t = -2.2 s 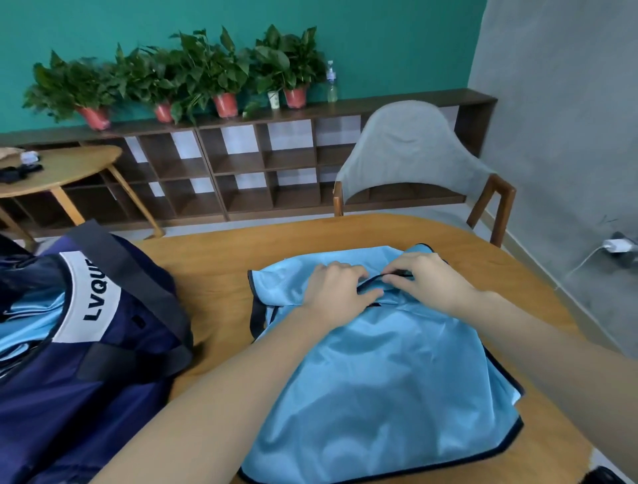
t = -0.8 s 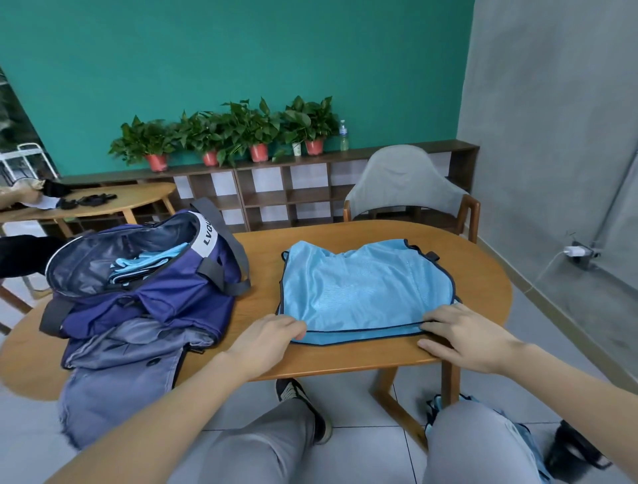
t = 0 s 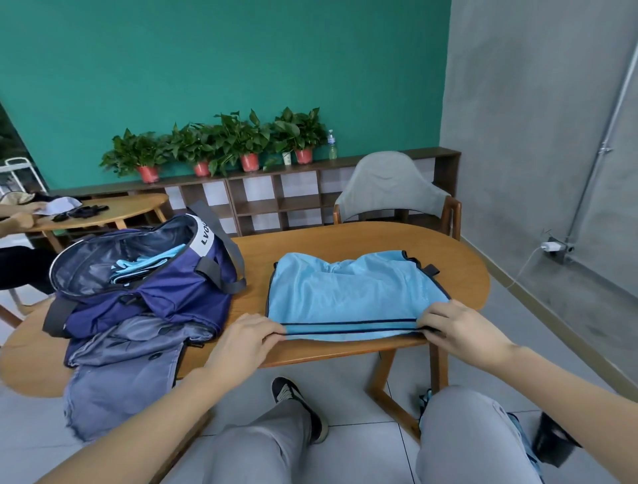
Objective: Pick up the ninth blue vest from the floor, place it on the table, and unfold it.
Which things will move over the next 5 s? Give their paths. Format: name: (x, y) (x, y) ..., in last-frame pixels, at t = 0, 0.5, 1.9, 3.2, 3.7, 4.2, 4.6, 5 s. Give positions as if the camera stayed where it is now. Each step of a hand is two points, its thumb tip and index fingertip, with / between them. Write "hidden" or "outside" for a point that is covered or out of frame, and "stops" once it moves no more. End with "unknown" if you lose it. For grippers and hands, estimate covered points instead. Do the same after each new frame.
light blue vest with black trim: (353, 295) (345, 252) (336, 222) (317, 123) (341, 284) (351, 271) (345, 281) (352, 298)
left hand: (286, 334)/(283, 335) (232, 157)/(240, 158) (244, 153)/(246, 154) (232, 125)/(231, 124) (270, 328)/(265, 332) (271, 234)/(273, 237) (277, 248)/(280, 253) (282, 280)/(283, 281)
right hand: (426, 337)/(420, 329) (443, 178)/(445, 180) (417, 144)/(412, 143) (397, 103)/(396, 99) (443, 319)/(441, 314) (423, 231)/(424, 233) (388, 238)/(388, 240) (398, 259)/(403, 266)

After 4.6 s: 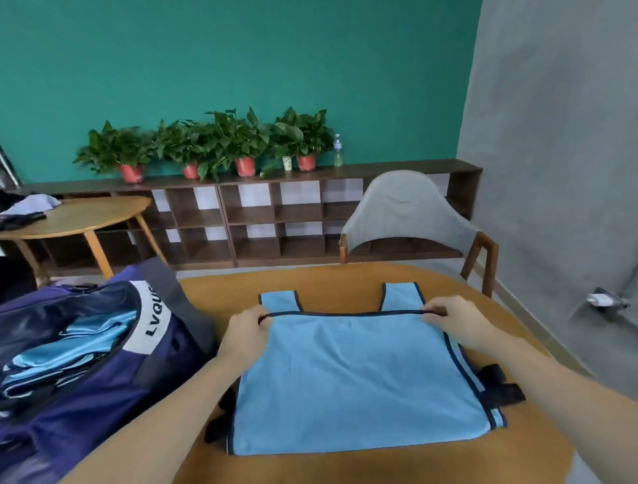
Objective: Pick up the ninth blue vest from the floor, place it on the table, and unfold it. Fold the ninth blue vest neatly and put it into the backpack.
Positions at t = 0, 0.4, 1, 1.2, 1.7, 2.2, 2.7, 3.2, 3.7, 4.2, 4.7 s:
light blue vest with black trim: (359, 379) (367, 405) (383, 405) (374, 392) (375, 401) (368, 396) (379, 380) (374, 376) (367, 373) (370, 381) (372, 390)
left hand: (266, 318)/(269, 327) (270, 365)/(271, 367) (278, 305)/(281, 312) (279, 300)/(280, 307) (278, 323)/(279, 320) (338, 381)/(329, 354) (330, 377)/(313, 345) (356, 356)/(328, 335) (336, 341)/(321, 323) (297, 468)/(304, 462) (327, 474)/(309, 462)
right hand: (420, 316)/(419, 319) (432, 347)/(439, 358) (457, 303)/(456, 307) (429, 301)/(432, 308) (430, 312)/(429, 316) (396, 366)/(400, 343) (425, 365)/(433, 337) (402, 380)/(401, 347) (377, 397)/(391, 382) (326, 424)/(323, 405) (325, 431)/(320, 401)

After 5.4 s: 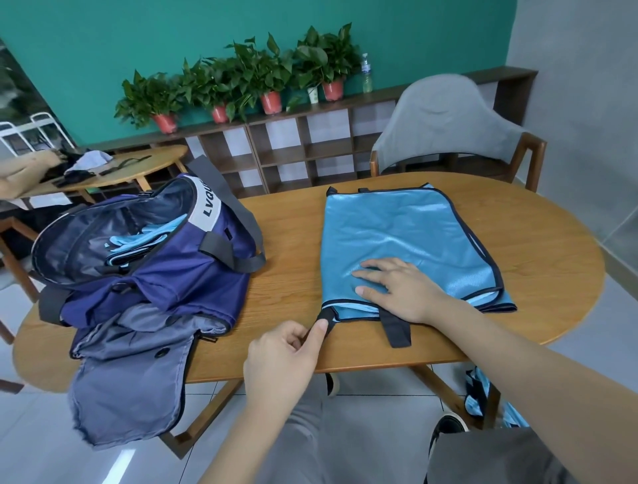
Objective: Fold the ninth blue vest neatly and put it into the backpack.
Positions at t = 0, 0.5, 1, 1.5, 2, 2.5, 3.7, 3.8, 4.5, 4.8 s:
light blue vest with black trim: (404, 253) (403, 252) (401, 260) (409, 289) (422, 320) (404, 289) (394, 293) (392, 293) (400, 291) (400, 286)
left hand: (324, 318)/(310, 346) (353, 278)/(360, 275) (352, 311)/(350, 296) (347, 372)/(345, 341) (333, 334)/(329, 340) (330, 270)/(332, 271) (333, 244)/(314, 238) (336, 245)/(314, 239) (368, 259)/(354, 249) (419, 304)/(378, 263)
right hand: (359, 287)/(353, 270) (368, 283)/(365, 281) (415, 298)/(409, 276) (498, 368)/(492, 328) (517, 335)/(514, 341) (453, 260)/(450, 259) (382, 251)/(386, 238) (373, 251)/(378, 236) (388, 263)/(384, 260) (394, 259)/(386, 244)

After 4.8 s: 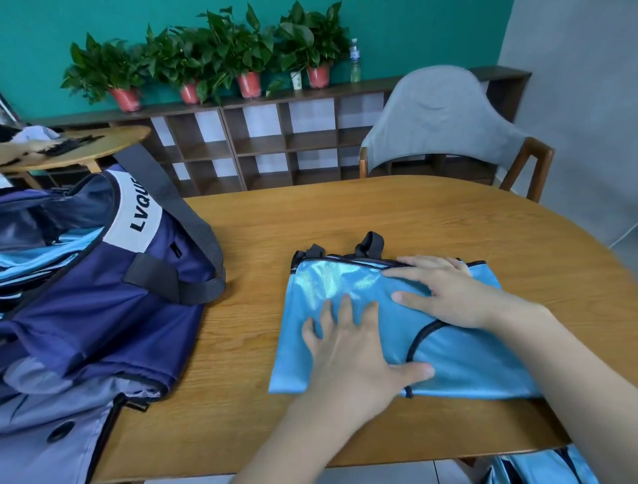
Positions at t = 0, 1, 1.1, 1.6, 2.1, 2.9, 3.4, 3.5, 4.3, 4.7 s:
light blue vest with black trim: (401, 329) (402, 323) (408, 342) (432, 390) (420, 346) (407, 332) (389, 318) (388, 320) (385, 303) (395, 315)
left hand: (429, 363)/(372, 296) (407, 439)/(393, 379) outside/(394, 404) (382, 472)/(374, 447) (333, 290)/(338, 280) (346, 299)/(363, 297) (362, 359)/(358, 350) (360, 363)/(357, 345) (360, 330)/(361, 322) (358, 282)/(357, 273)
right hand: (393, 292)/(382, 269) (478, 407)/(455, 367) (490, 454)/(463, 390) (516, 466)/(514, 456) (480, 296)/(494, 308) (425, 270)/(434, 259) (427, 307)/(415, 304) (427, 314)/(412, 303) (428, 353)/(426, 331) (442, 283)/(442, 267)

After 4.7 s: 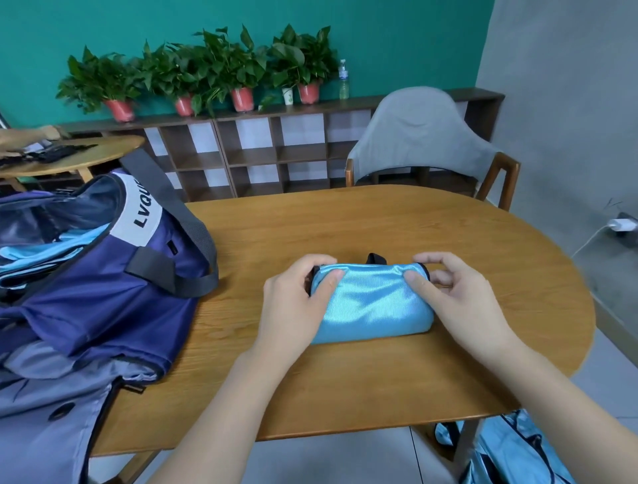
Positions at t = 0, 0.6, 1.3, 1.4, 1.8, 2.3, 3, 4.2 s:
light blue vest with black trim: (371, 301) (360, 292) (367, 319) (364, 315) (365, 300) (225, 327) outside (91, 220)
left hand: (338, 272)/(337, 265) (345, 292)/(346, 286) (349, 292)/(350, 277) (344, 295)/(349, 277) (333, 296)/(352, 291) (231, 327)/(222, 295) outside (96, 226)/(99, 230)
right hand: (410, 273)/(412, 260) (401, 264)/(407, 261) (378, 320)/(386, 309) (380, 314)/(384, 303) (402, 279)/(415, 260) (311, 304)/(298, 299) (59, 201)/(83, 204) (124, 213)/(143, 203)

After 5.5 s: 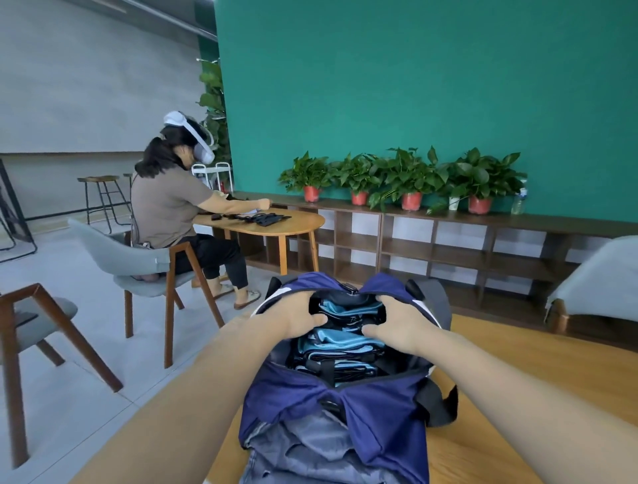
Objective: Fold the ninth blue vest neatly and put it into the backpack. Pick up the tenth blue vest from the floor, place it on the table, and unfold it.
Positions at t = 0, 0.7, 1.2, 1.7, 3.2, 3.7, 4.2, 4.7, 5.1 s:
light blue vest with black trim: (348, 310) (382, 334) stops
left hand: (326, 315)/(323, 297) outside unknown
right hand: (363, 327)/(368, 299) outside unknown

